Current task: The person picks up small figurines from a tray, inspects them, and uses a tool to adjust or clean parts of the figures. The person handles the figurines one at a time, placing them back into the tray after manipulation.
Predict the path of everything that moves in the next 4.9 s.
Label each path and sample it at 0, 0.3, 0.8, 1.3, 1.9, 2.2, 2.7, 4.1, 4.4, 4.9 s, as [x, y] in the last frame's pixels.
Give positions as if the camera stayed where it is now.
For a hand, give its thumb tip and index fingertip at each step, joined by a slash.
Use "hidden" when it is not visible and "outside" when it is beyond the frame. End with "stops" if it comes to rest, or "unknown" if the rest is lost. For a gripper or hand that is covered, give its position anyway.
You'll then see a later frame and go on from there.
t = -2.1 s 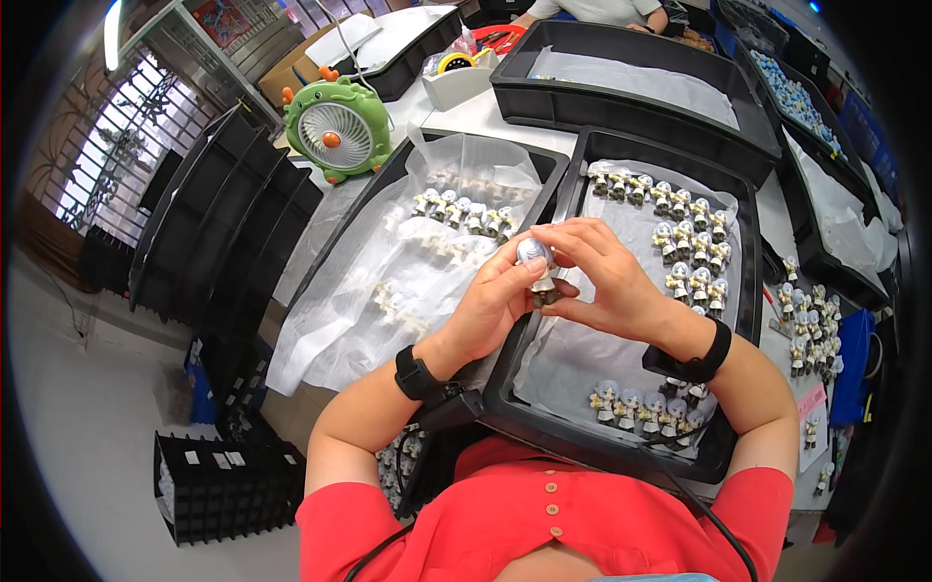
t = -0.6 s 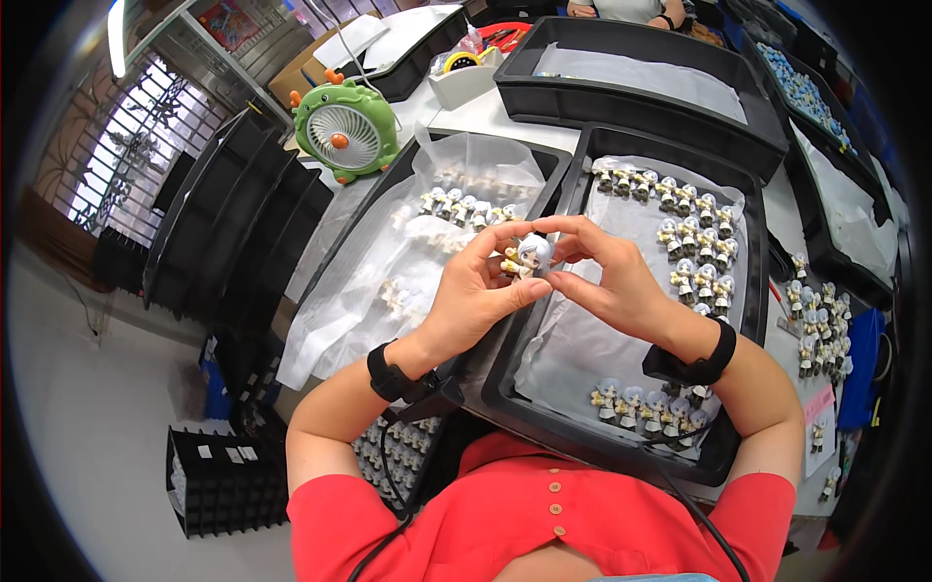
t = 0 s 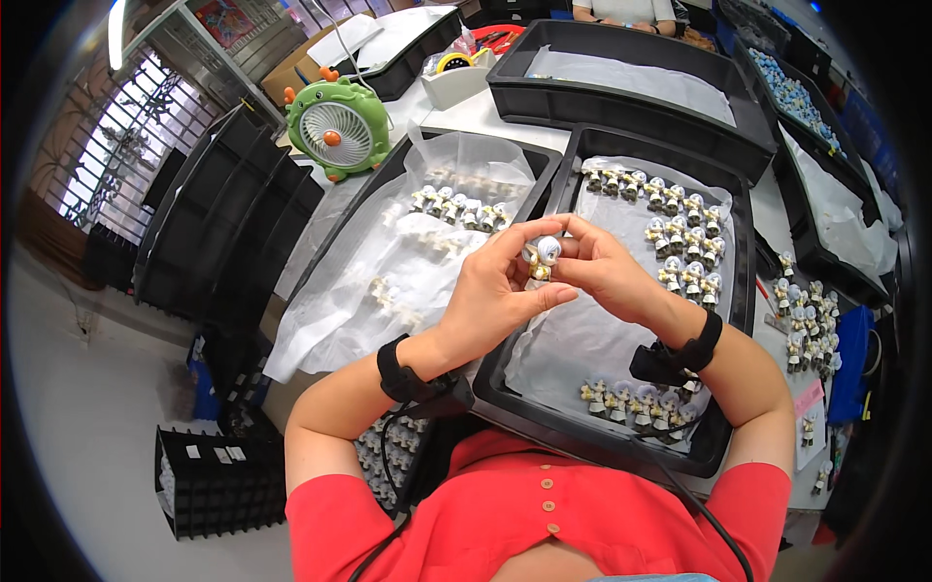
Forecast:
white-haired figurine: [543, 258] [539, 265] [380, 167] [416, 182] [417, 189] [410, 195] stops
white-haired figurine: [657, 236] [657, 236] [657, 236] [657, 236] [657, 236] [657, 236] hidden [548, 251] [538, 264] [528, 257]
left hand: [570, 293]/[557, 230] [565, 296]/[560, 242] [393, 176]/[381, 157] [411, 185]/[411, 179] [417, 197]/[412, 180] [437, 264]/[443, 226] [413, 376]/[417, 342] [523, 279]/[511, 227] [557, 263]/[559, 220] [551, 282]/[544, 228]
right hand: [553, 268]/[534, 232] [547, 275]/[528, 245] [561, 237]/[549, 220] [568, 241]/[557, 225] [565, 256]/[555, 239] [567, 258]/[557, 244] [592, 229]/[588, 210] [554, 262]/[547, 183] [549, 286]/[542, 200] [544, 303]/[535, 215]

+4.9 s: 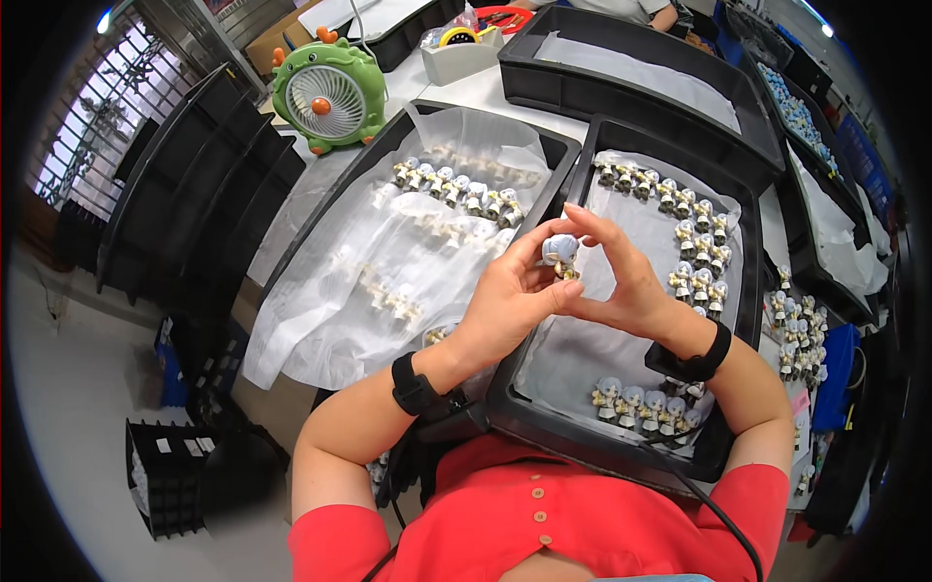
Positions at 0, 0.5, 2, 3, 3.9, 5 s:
left hand: [577, 283]/[566, 222] [587, 279]/[571, 220] [576, 276]/[552, 212] [574, 284]/[552, 221] [567, 269]/[564, 223] [545, 242]/[569, 229]
right hand: [562, 304]/[567, 209] [590, 314]/[596, 245] [583, 283]/[588, 211] [562, 304]/[567, 231] [565, 305]/[571, 219] [562, 306]/[564, 229]

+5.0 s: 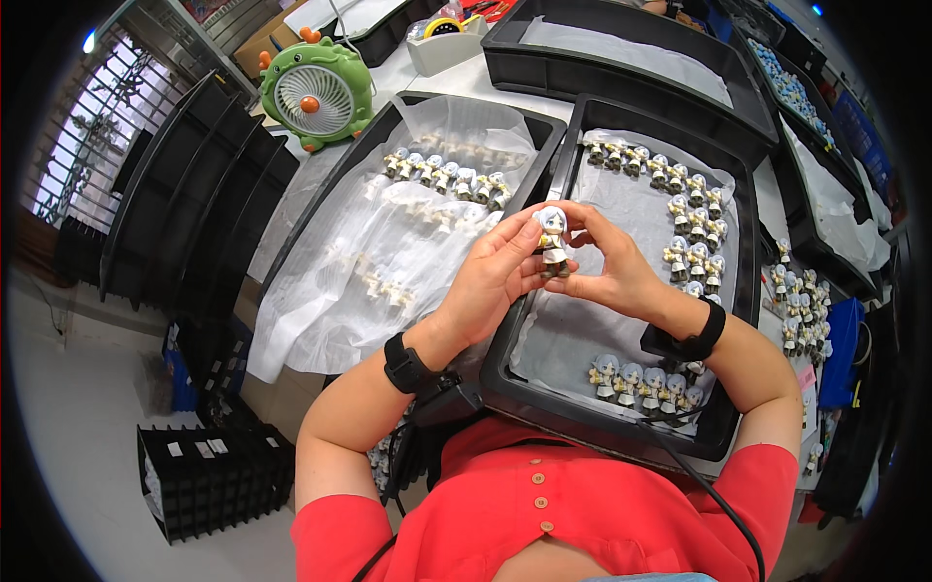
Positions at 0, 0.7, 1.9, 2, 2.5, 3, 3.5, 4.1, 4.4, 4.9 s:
white-haired figurine: [552, 240] [553, 249] [554, 252] [552, 251] [546, 251] [488, 211] [506, 130] [532, 147] [533, 146] [517, 151]
left hand: [530, 220]/[557, 208] [534, 226]/[553, 217] [563, 271]/[579, 230] [564, 270]/[580, 230] [556, 261]/[575, 231] [514, 209]/[511, 186] [511, 153]/[497, 127] [525, 160]/[525, 150] [526, 158]/[524, 150] [512, 145]/[514, 132]
right hand: [553, 285]/[551, 207] [558, 280]/[557, 215] [555, 281]/[562, 199] [555, 283]/[561, 201] [552, 290]/[550, 219] [571, 263]/[569, 198] [585, 236]/[576, 207] [588, 229]/[582, 219] [587, 230]/[582, 219] [607, 192]/[603, 185]

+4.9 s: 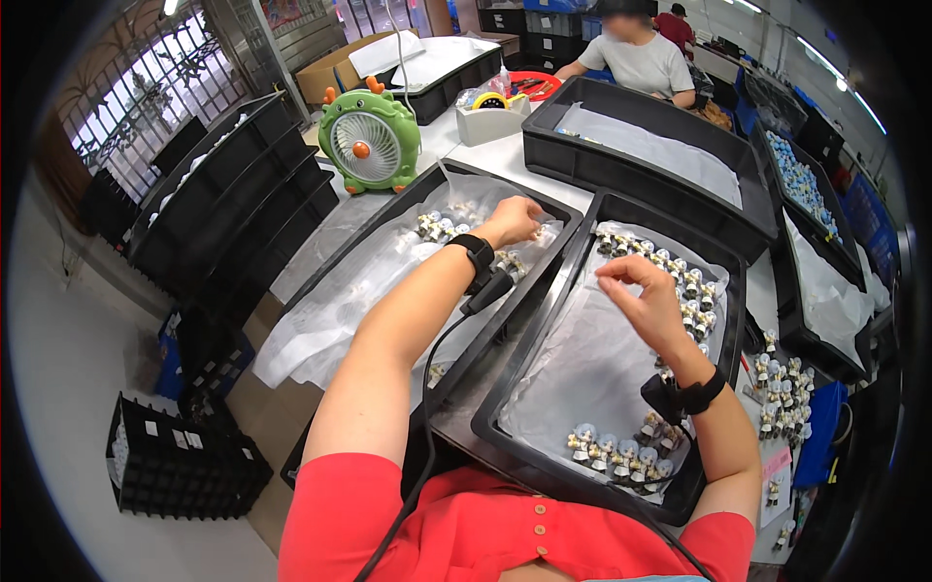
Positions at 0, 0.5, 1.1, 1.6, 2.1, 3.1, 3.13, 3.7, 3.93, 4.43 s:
white-haired figurine: hidden hidden [606, 295] [573, 315] [571, 315] stops
left hand: [533, 226]/[537, 214] [554, 226]/[557, 214] [572, 325]/[580, 311] [562, 318]/[575, 309] [552, 304]/[569, 299] [564, 326]/[568, 293] stops
right hand: [607, 281]/[605, 274] [643, 304]/[653, 287] [606, 312]/[604, 265] [570, 346]/[578, 269] [562, 355]/[575, 265] stops

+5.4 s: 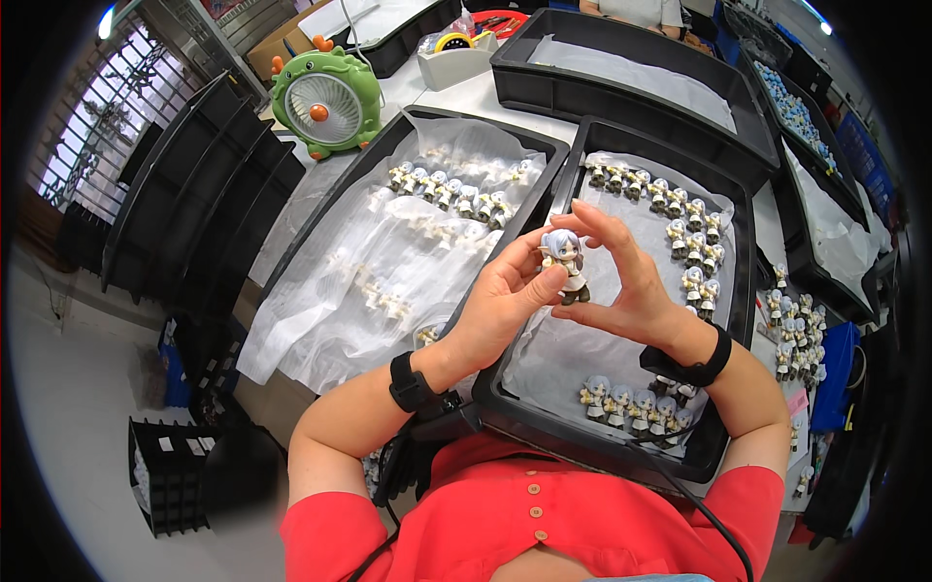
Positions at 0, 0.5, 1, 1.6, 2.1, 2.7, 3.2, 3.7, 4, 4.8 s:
white-haired figurine: [565, 265] [566, 264] [569, 264] [562, 270] [565, 278] [562, 270] [558, 275] [558, 279] stops
left hand: [561, 266]/[566, 227] [552, 262]/[562, 229] [544, 255]/[561, 236] [575, 280]/[578, 244] [571, 285]/[576, 249] [574, 296]/[560, 227] [568, 297]/[572, 242] [557, 302]/[579, 247] [558, 287]/[580, 256] [535, 241]/[581, 255]
right hand: [562, 309]/[575, 203] [564, 308]/[575, 201] [564, 311]/[577, 205] [559, 316]/[561, 216] [557, 320]/[560, 218] [561, 306]/[561, 221] [554, 322]/[556, 223] [554, 323]/[556, 231] [554, 327]/[550, 235] [553, 329]/[548, 238]

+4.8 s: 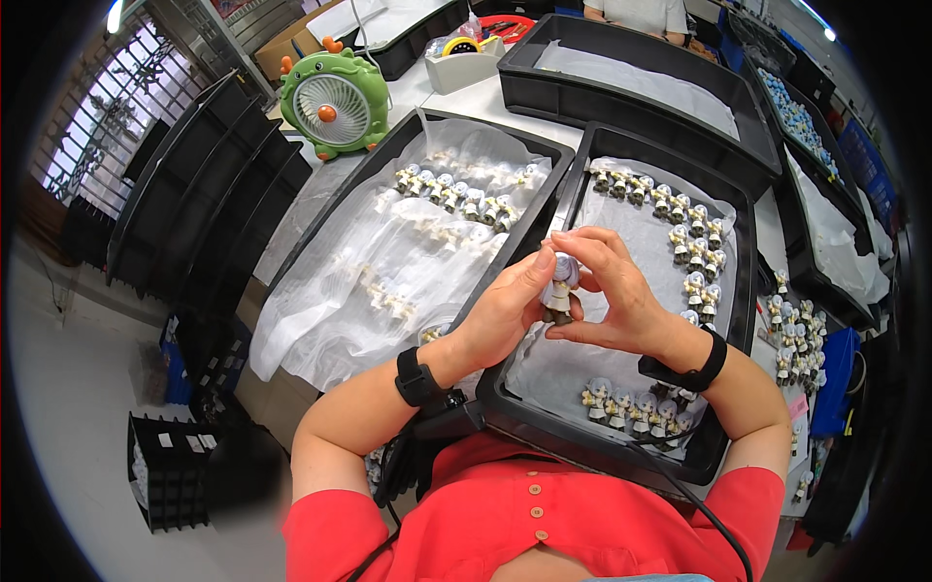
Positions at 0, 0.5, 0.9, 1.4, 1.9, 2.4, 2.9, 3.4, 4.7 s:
white-haired figurine: [561, 285] [565, 282] [562, 275] [431, 153] [426, 132] [423, 134] [429, 147] stops
white-haired figurine: [679, 243] [679, 243] [679, 243] [679, 243] [679, 243] [679, 243] [643, 242] [589, 242] [567, 272]
left hand: [540, 243]/[585, 257] [547, 248]/[592, 258] [543, 244]/[584, 252] [448, 162]/[430, 154] [435, 148]/[421, 136] [437, 148]/[424, 127] [561, 256]/[577, 237] [567, 246]/[577, 217] [540, 246]/[577, 244]
right hand: [556, 330]/[554, 240] [560, 325]/[562, 239] [559, 320]/[560, 234] [595, 261]/[608, 185] [607, 258]/[615, 188] [628, 223]/[635, 177] [665, 237]/[654, 215] [584, 265]/[592, 187] [562, 315]/[578, 205]

